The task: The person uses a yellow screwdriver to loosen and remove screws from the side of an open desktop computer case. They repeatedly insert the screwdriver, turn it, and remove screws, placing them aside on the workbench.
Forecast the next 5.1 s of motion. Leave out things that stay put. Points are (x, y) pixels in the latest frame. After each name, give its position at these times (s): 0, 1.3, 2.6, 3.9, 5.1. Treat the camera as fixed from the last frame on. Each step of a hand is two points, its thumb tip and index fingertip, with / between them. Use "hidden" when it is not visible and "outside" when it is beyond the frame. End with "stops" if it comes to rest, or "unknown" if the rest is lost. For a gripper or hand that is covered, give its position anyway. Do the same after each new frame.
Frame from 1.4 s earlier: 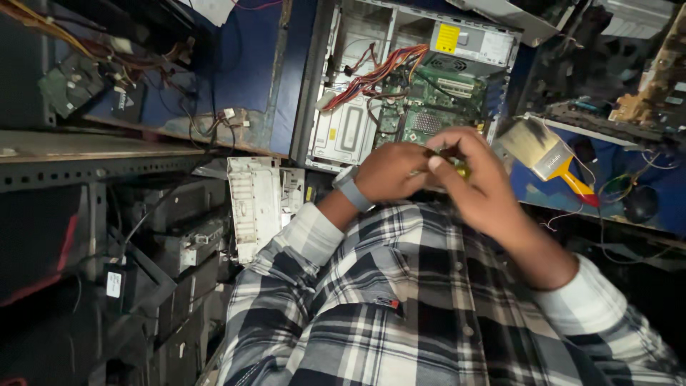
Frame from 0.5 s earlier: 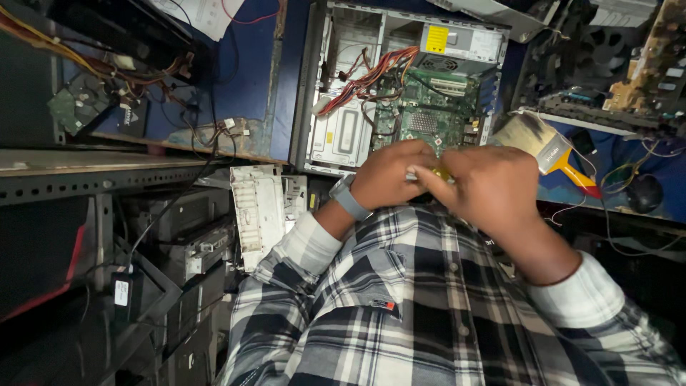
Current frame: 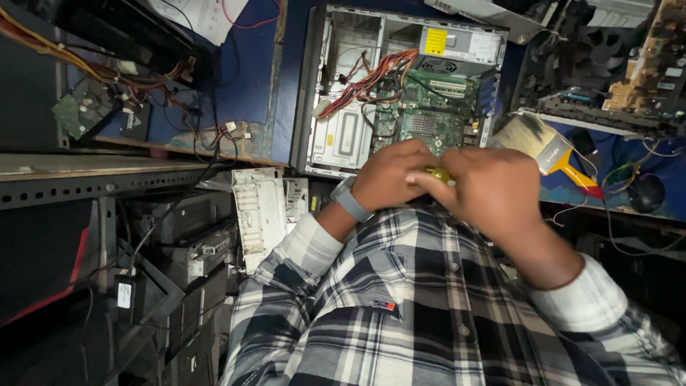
yellow screwdriver: (438, 176) (431, 171) (419, 171) (428, 192) (514, 222)
left hand: (432, 183)/(441, 157) (422, 184)/(433, 162) (415, 176)/(420, 158) (417, 189)/(419, 174) (483, 152)/(481, 149)
right hand: (415, 181)/(440, 164) (414, 189)/(428, 162) (422, 180)/(419, 154) (429, 205)/(438, 184) (518, 258)/(525, 273)

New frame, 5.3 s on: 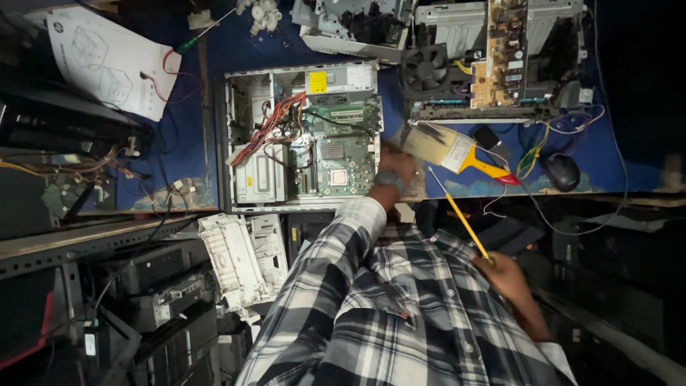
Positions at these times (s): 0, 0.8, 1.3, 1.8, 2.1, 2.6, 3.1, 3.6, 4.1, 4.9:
yellow screwdriver: (464, 221) (424, 199) (399, 198) (400, 199) (400, 201) (398, 200) (377, 193) (352, 191) (372, 197) (345, 192)
small metal screw: hidden (348, 164) (331, 178) (327, 181) (330, 182) (326, 177) (310, 169) (282, 166) hidden hidden
left hand: (413, 157)/(412, 157) (345, 168)/(349, 161) (326, 181)/(328, 171) (324, 186)/(324, 177) (327, 184)/(329, 178) (322, 181)/(324, 173) (306, 173)/(310, 168) (281, 173)/(286, 167) (276, 186)/(277, 180) (274, 190)/(273, 187)
right hand: (472, 256)/(480, 266) (447, 229)/(459, 236) (430, 223)/(448, 225) (441, 222)/(445, 221) (441, 220)/(441, 223) (441, 215)/(439, 224) (417, 219)/(418, 211) (397, 219)/(392, 201) (411, 212)/(410, 192) (373, 199)/(369, 188)

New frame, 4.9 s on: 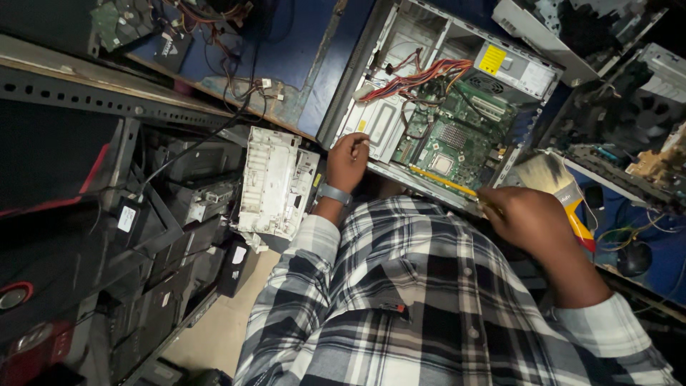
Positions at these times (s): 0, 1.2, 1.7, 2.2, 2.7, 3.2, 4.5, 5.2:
yellow screwdriver: (454, 187) (399, 147) (403, 162) (406, 155) (398, 165) hidden (407, 155) hidden
left hand: (366, 142)/(365, 138) (399, 172)/(403, 157) (406, 170)/(408, 150) (400, 167)/(417, 142) (402, 179)/(410, 155) (402, 177)/(412, 156) (406, 169)/(415, 148) (401, 168)/(407, 155)
right hand: (484, 210)/(483, 196) (385, 150)/(387, 145) (387, 169)/(419, 155) (402, 169)/(426, 173) (394, 181)/(414, 160) (400, 184)/(411, 165) (394, 153)/(421, 155) (398, 165)/(416, 159)

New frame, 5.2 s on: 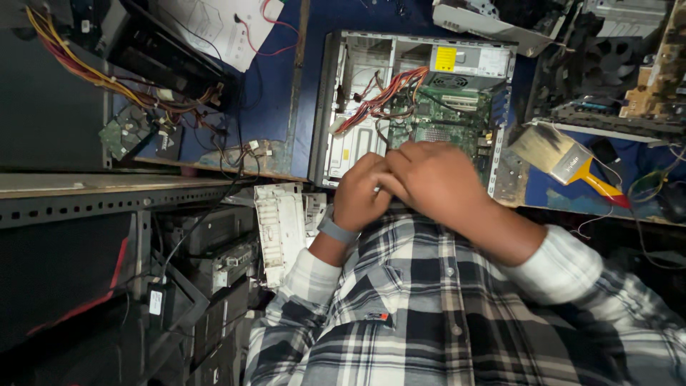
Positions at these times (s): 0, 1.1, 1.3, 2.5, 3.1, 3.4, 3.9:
yellow screwdriver: hidden (402, 175) (404, 175) (414, 184) (471, 192) (463, 190) (476, 183)
left hand: (391, 182)/(392, 168) (400, 182)/(390, 172) (396, 182)/(390, 175) (408, 186)/(400, 177) (451, 192)/(459, 175) (468, 199)/(468, 190) (489, 204)/(502, 192)
right hand: (382, 180)/(397, 169) (403, 186)/(392, 163) (406, 181)/(398, 164) (415, 193)/(413, 171) (543, 226)/(548, 207) (507, 249)/(507, 217) (483, 232)/(487, 237)

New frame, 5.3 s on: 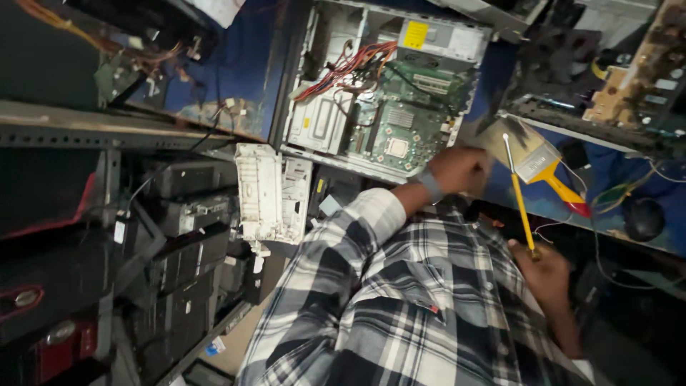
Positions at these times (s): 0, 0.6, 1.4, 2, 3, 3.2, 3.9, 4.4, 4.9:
yellow screwdriver: (521, 204) (471, 190) (465, 192) (461, 198) (443, 168) (445, 161) (434, 141) (428, 136) (428, 127)
small metal screw: hidden (391, 143) (405, 141) (400, 153) (411, 117) (406, 112) hidden hidden hidden
left hand: (484, 175)/(486, 167) (384, 151)/(389, 141) (398, 148)/(404, 137) (394, 156)/(400, 149) (404, 116)/(409, 111) (405, 110)/(407, 104) (410, 109)/(417, 108) stops
right hand: (513, 243)/(526, 268) (493, 223)/(503, 232) (490, 223)/(501, 235) (492, 234)/(505, 239) (464, 210)/(477, 199) (460, 195)/(469, 181) (435, 164)/(438, 151) (424, 157)/(424, 137) (419, 138)/(419, 120)

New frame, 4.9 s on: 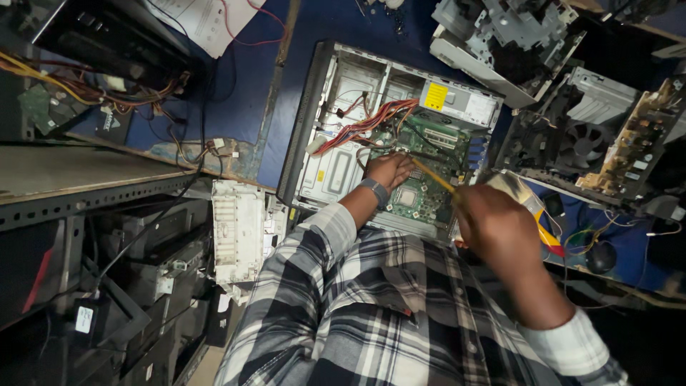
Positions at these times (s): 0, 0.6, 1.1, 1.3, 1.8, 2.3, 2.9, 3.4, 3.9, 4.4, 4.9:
yellow screwdriver: (439, 181) (429, 139) (448, 133) (440, 139) (439, 142) (436, 142) (443, 140) (441, 136) (429, 126) (425, 113) (434, 119)
left hand: (406, 149)/(409, 149) (431, 163)/(430, 130) (437, 149)/(441, 131) (446, 154)/(443, 126) (430, 147)/(439, 119) (434, 143)/(433, 120) (427, 142)/(424, 135) (425, 144)/(422, 138) (424, 141)/(426, 120) (440, 134)/(443, 111) (443, 130)/(444, 99)
right hand: (457, 208)/(459, 193) (437, 132)/(457, 103) (461, 151)/(460, 141) (440, 127)/(474, 137) (451, 153)/(454, 137) (451, 167)/(450, 148) (453, 165)/(452, 141) (443, 137)/(475, 146) (445, 169)/(474, 132) (477, 283)/(485, 288) (468, 200)/(477, 191)

